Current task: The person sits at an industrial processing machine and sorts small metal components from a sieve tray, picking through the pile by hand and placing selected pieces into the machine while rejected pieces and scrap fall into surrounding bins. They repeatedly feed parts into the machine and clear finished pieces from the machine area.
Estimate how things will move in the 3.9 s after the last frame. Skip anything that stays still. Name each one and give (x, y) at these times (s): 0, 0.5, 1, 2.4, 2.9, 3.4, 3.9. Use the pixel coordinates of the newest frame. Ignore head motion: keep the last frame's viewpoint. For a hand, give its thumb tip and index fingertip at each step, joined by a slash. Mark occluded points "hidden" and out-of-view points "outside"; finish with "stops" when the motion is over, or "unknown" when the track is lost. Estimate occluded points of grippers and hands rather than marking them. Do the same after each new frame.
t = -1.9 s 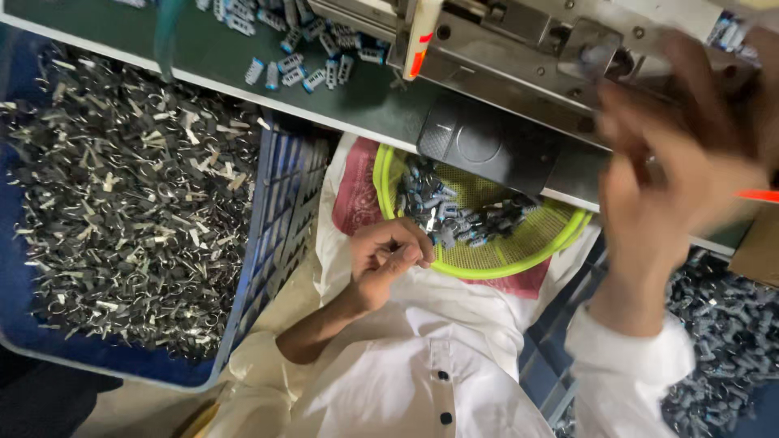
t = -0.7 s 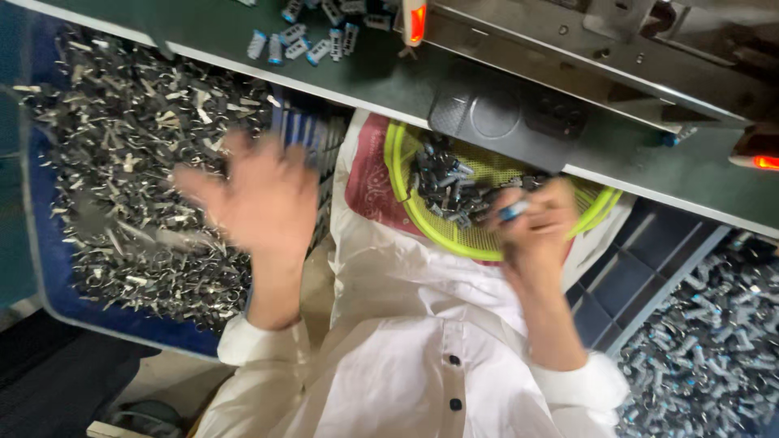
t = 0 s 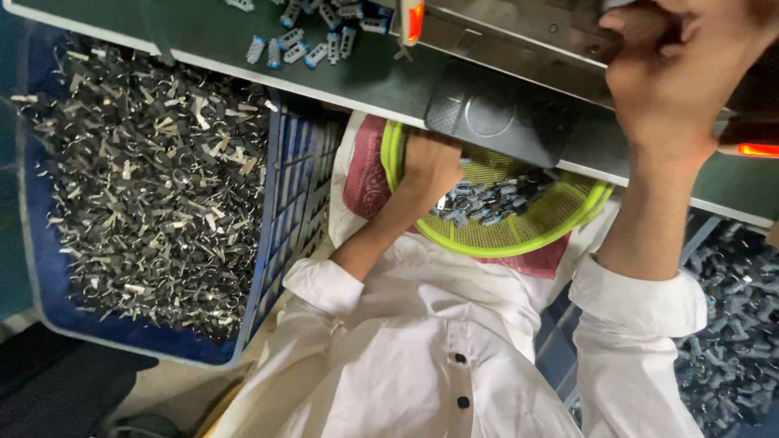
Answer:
grey plastic housing with blue cap: hidden (474, 221) (486, 219) (623, 5) (623, 5) hidden hidden
grey plastic housing with blue cap: hidden hidden hidden hidden (477, 198) (484, 207) (633, 145)
left hand: (461, 150)/(465, 132) (476, 227)/(469, 206) (483, 215)/(474, 210) (441, 202)/(446, 218) (466, 210)/(463, 192) (455, 224)/(465, 209) (356, 200)/(365, 202)
right hand: (649, 28)/(637, 12) (488, 219)/(496, 213) (493, 216)/(511, 215) (483, 204)/(479, 173) (483, 204)/(495, 196) (488, 211)/(507, 204) (626, 134)/(655, 140)

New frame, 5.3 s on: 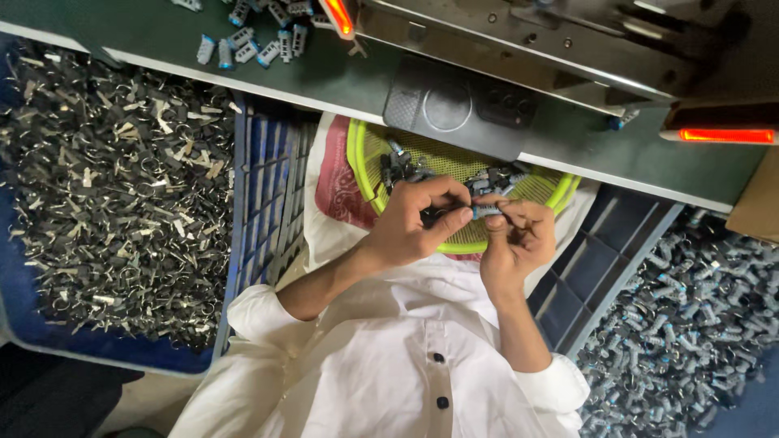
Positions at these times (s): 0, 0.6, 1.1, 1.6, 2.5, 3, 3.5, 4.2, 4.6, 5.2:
grey plastic housing with blue cap: (484, 212) (543, 164) outside outside hidden hidden hidden hidden hidden hidden
grey plastic housing with blue cap: hidden hidden hidden (443, 234) (461, 216) (612, 76) outside hidden hidden hidden
black and silver metal clip: (438, 214) (405, 209) hidden hidden hidden hidden hidden hidden hidden hidden
left hand: (467, 217)/(463, 208) (407, 214)/(409, 210) (386, 218)/(394, 236) (417, 232)/(417, 225) (239, 296)/(246, 261) (451, 178)/(453, 148) (488, 168)/(486, 87) (419, 217)/(399, 216) (409, 195)/(398, 193) (433, 230)/(430, 210)
right hand: (488, 213)/(509, 210) (540, 162)/(569, 163) (590, 31)/(586, 20) (443, 230)/(447, 221) (455, 225)/(468, 206) (592, 69)/(642, 68) outside (510, 183)/(496, 169) (438, 207)/(445, 176) (457, 223)/(472, 219)

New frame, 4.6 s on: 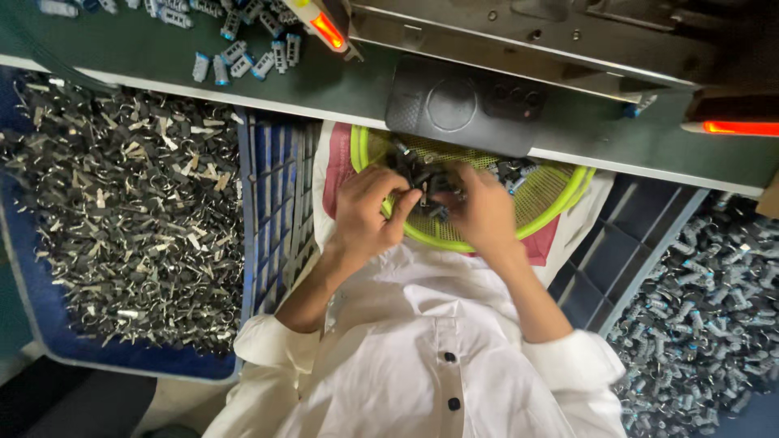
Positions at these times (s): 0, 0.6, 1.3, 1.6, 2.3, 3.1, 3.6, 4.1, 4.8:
grey plastic housing with blue cap: hidden (457, 218) (475, 204) (587, 100) (576, 51) outside outside hidden hidden
grey plastic housing with blue cap: hidden hidden hidden hidden hidden (475, 211) (511, 188) outside outside
left hand: (416, 195)/(404, 193) (442, 230)/(438, 210) (358, 240)/(346, 234) (352, 186)/(357, 179) (422, 164)/(421, 160) (460, 224)/(455, 215) (409, 200)/(415, 189) (390, 218)/(412, 232) (441, 206)/(436, 189)
right hand: (447, 203)/(451, 171) (466, 219)/(482, 214) (467, 213)/(487, 195) (579, 101)/(620, 101) unknown

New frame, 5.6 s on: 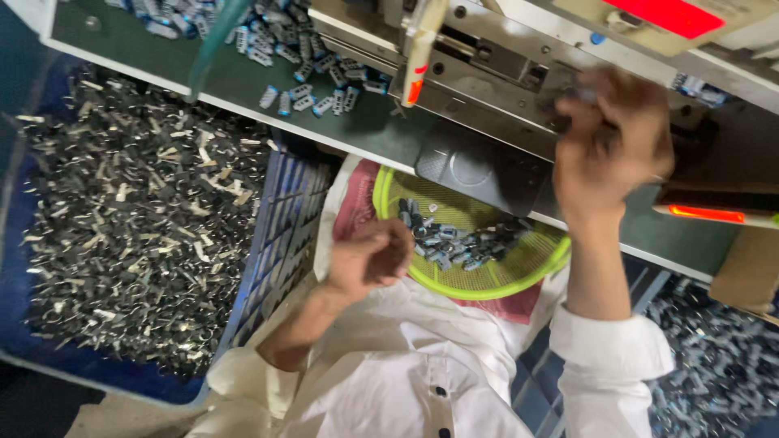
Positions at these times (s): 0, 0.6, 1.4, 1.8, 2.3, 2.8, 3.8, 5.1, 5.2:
grey plastic housing with blue cap: (584, 94) (568, 98) hidden hidden hidden hidden hidden hidden hidden
grey plastic housing with blue cap: hidden hidden (449, 252) (464, 257) (458, 262) (468, 264) (573, 90) hidden hidden
black and silver metal clip: hidden hidden hidden (431, 254) (433, 270) (452, 272) hidden hidden hidden
black and silver metal clip: hidden hidden hidden hidden hidden hidden hidden (413, 288) (397, 283)
left hand: (379, 233)/(401, 243) (377, 217)/(383, 219) (413, 256)/(409, 243) (446, 260)/(443, 247) (440, 278)/(446, 263) (447, 255)/(459, 255) (409, 252)/(420, 261) (385, 285)/(393, 285) (369, 281)/(376, 284)
right hand: (592, 108)/(609, 107) (541, 179)/(548, 162) (437, 248)/(441, 226) (472, 261)/(483, 250) (458, 264)/(478, 258) (466, 266)/(487, 263) (583, 100)/(588, 97) (433, 269)/(453, 266) (438, 260)/(459, 259)

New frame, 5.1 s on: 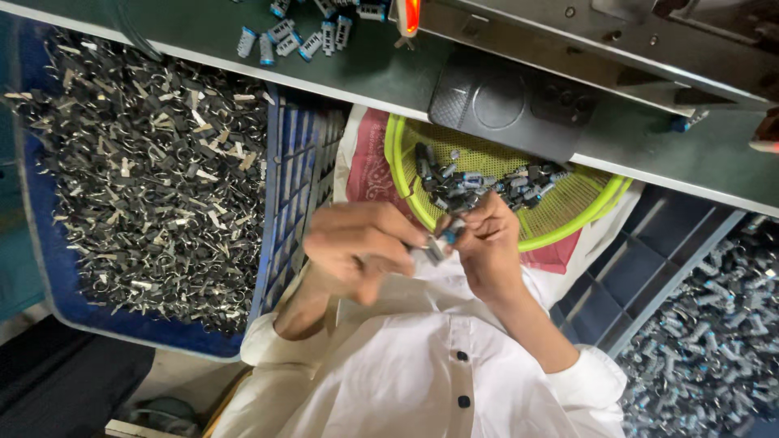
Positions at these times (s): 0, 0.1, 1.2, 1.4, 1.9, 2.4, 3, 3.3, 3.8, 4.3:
grey plastic housing with blue cap: (452, 231) (453, 217) (580, 217) (687, 216) hidden hidden hidden hidden hidden hidden
grey plastic housing with blue cap: hidden hidden hidden hidden hidden (460, 212) (497, 234) (496, 227) (634, 141) outside
black and silver metal clip: (432, 249) (414, 246) hidden hidden hidden hidden hidden hidden hidden hidden
black and silver metal clip: hidden hidden hidden hidden hidden (489, 219) (477, 228) (466, 228) (432, 197) hidden
left hand: (401, 247)/(409, 248) (383, 245)/(389, 249) (437, 200)/(457, 172) (420, 202)/(435, 169) (415, 193)/(420, 183) (488, 234)/(491, 212) (482, 237)/(483, 225) (473, 237)/(473, 228) (441, 206)/(440, 192) (461, 166)/(462, 156)
right hand: (456, 219)/(479, 215) (461, 210)/(485, 207) (572, 228)/(593, 209) (694, 216)/(720, 224) (640, 240)/(637, 247) (489, 229)/(505, 215) (507, 229)/(534, 230) (494, 227)/(529, 225) (619, 136)/(645, 146) outside

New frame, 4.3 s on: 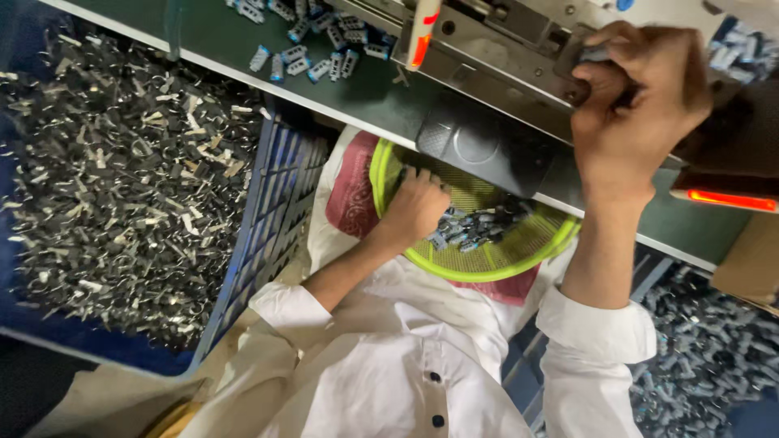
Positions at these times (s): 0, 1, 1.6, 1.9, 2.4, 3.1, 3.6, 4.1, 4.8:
grey plastic housing with blue cap: (594, 54) (588, 72) hidden hidden hidden hidden hidden hidden hidden
grey plastic housing with blue cap: hidden (513, 228) (596, 56) (588, 67) hidden hidden hidden hidden hidden
grey plastic housing with blue cap: hidden hidden hidden hidden (471, 232) (653, 80) hidden hidden hidden
left hand: (437, 202)/(439, 194) (462, 249)/(458, 239) (406, 228)/(430, 243) (400, 219)/(422, 237) (452, 236)/(449, 228) (435, 225)/(437, 211) (450, 230)/(450, 213) (447, 258)/(455, 221) (444, 247)/(459, 237)
right hand: (607, 57)/(612, 54) (501, 228)/(531, 232) (616, 65)/(617, 48) (493, 208)/(513, 192) (474, 234)/(494, 228) (627, 54)/(638, 73) (587, 162)/(593, 150) (483, 250)/(482, 237) (472, 252)/(489, 240)

